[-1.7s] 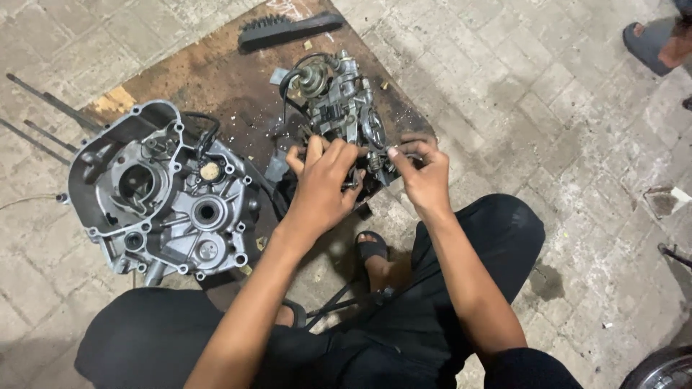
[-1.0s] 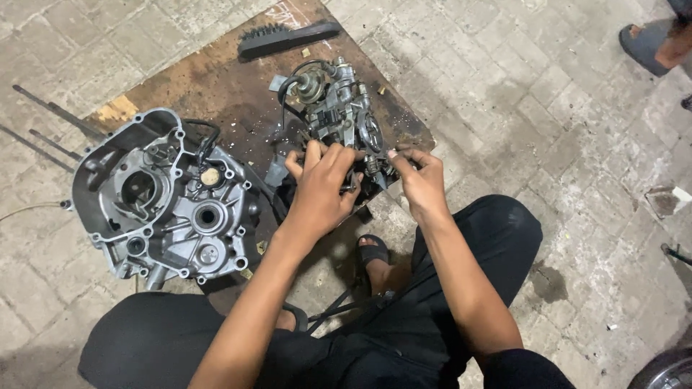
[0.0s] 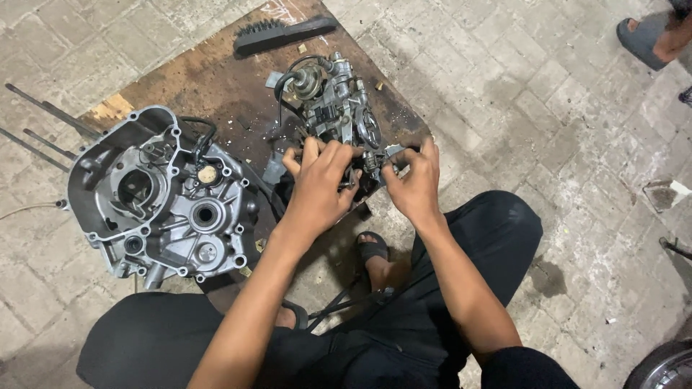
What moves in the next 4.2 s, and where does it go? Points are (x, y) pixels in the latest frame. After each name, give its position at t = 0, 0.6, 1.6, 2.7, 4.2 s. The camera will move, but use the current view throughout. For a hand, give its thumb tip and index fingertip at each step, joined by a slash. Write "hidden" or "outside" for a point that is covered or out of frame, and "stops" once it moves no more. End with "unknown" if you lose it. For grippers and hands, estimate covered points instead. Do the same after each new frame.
right hand: (387, 166)/(392, 170) (391, 170)/(395, 173) (391, 171)/(396, 164) (402, 167)/(393, 158) (392, 169)/(389, 159)

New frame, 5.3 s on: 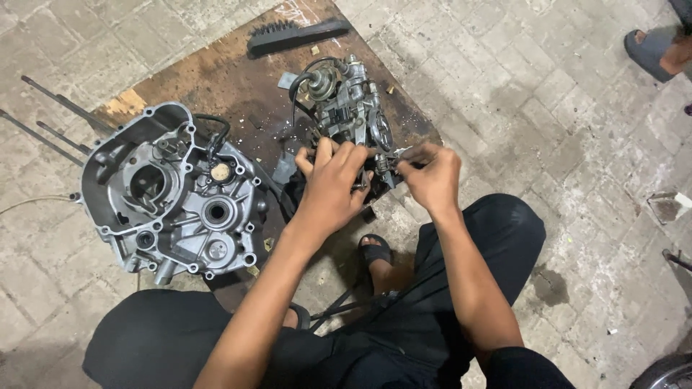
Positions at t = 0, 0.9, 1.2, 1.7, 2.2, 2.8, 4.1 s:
metal carburetor: (349, 119) (342, 121) (325, 132) (318, 138) stops
small dark scrap of sandpaper: (403, 161) (425, 156) (420, 155) (406, 162) (392, 174) (374, 168) (367, 189)
left hand: (369, 175)/(371, 156) (357, 173)/(358, 155) (332, 177)/(328, 169) (328, 190)/(321, 162) (339, 198)/(338, 156) stops
right hand: (403, 166)/(403, 158) (420, 159)/(424, 152) (417, 154)/(413, 150) (398, 168)/(400, 159) (386, 180)/(388, 171) (368, 171)/(370, 163) (380, 191)/(382, 190)

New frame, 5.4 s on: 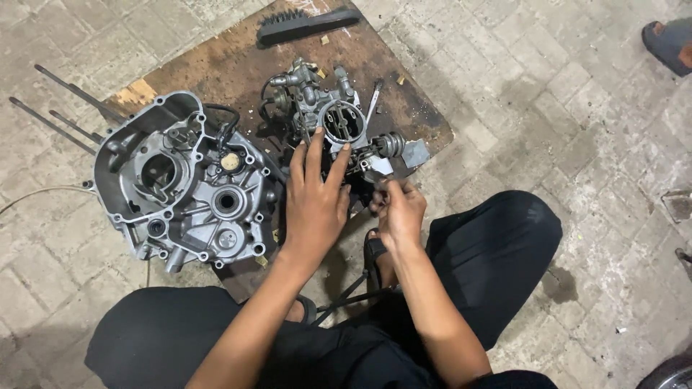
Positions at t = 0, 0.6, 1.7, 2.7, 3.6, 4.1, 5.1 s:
small dark scrap of sandpaper: (377, 179) (375, 179) (378, 180) (378, 213) (379, 178) stops
left hand: (343, 187)/(349, 147) (343, 188)/(348, 148) (344, 188)/(349, 147) (373, 222)/(378, 208) (339, 191)/(332, 162) (332, 194)/(332, 170) (329, 194)/(333, 168)
right hand: (381, 181)/(388, 184) (378, 181)/(386, 185) (377, 188)/(381, 190) (378, 222)/(386, 212) (389, 179)/(388, 184) (386, 181)/(386, 188) (378, 169)/(400, 166)

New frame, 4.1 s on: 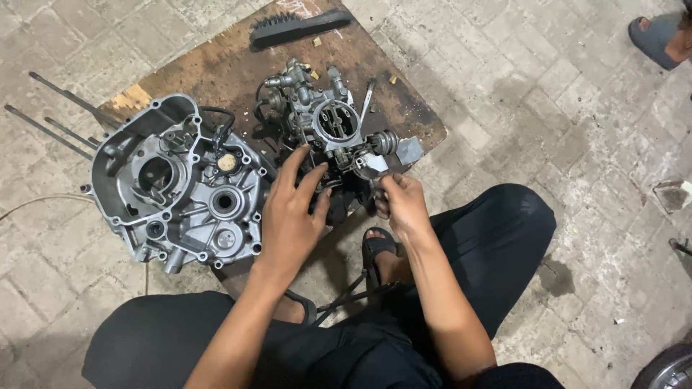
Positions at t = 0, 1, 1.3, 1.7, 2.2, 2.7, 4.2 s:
small dark scrap of sandpaper: (371, 174) (372, 176) (370, 176) (370, 176) (374, 178) (374, 174) (372, 209)
left hand: (326, 192)/(325, 168) (323, 192)/(326, 166) (323, 194)/(325, 167) (323, 193)/(327, 165) (328, 202)/(330, 167) (330, 201)/(331, 167) (372, 217)/(377, 205)
right hand: (380, 180)/(380, 187) (371, 167)/(392, 164) (368, 169)/(390, 160) (367, 170)/(388, 160) (368, 174)/(376, 179) (370, 170)/(376, 171) (372, 217)/(378, 206)

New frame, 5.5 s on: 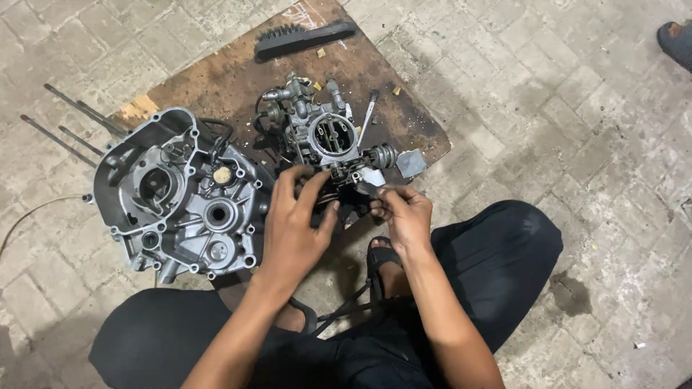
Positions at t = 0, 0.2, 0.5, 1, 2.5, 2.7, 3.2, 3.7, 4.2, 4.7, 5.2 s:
small dark scrap of sandpaper: (369, 190) (369, 190) (368, 189) (372, 187) (418, 160) hidden hidden hidden hidden hidden hidden
left hand: (334, 203)/(329, 174) (328, 205)/(332, 172) (322, 204)/(330, 170) (326, 206)/(332, 170) (337, 216)/(322, 169) (338, 211)/(318, 168) (334, 214)/(308, 178) (334, 211)/(313, 180) (335, 208)/(312, 185) stops
right hand: (381, 191)/(383, 190) (380, 192)/(385, 195) (378, 193)/(381, 196) (382, 193)/(383, 197) (413, 149)/(413, 145) (392, 170)/(389, 171) (344, 202)/(339, 203) (344, 205)/(339, 203) (349, 198)/(336, 198) stops

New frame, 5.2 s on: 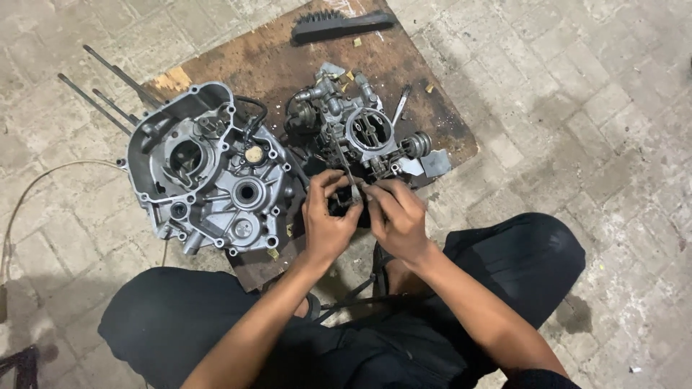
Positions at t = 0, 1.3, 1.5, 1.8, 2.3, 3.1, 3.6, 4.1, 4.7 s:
left hand: (358, 198)/(342, 171) (355, 205)/(339, 163) (358, 201)/(341, 161) (357, 201)/(338, 161) (357, 203)/(338, 155) (347, 195)/(347, 163) (352, 196)/(350, 165) (347, 191)/(353, 167) (349, 187)/(355, 168)
right hand: (373, 190)/(363, 188) (366, 200)/(354, 197) (359, 217)/(350, 197) (356, 221)/(350, 199) (356, 191)/(352, 190) (354, 178)/(355, 180) (357, 176)/(353, 136) (353, 174)/(353, 138) (354, 172)/(358, 140)

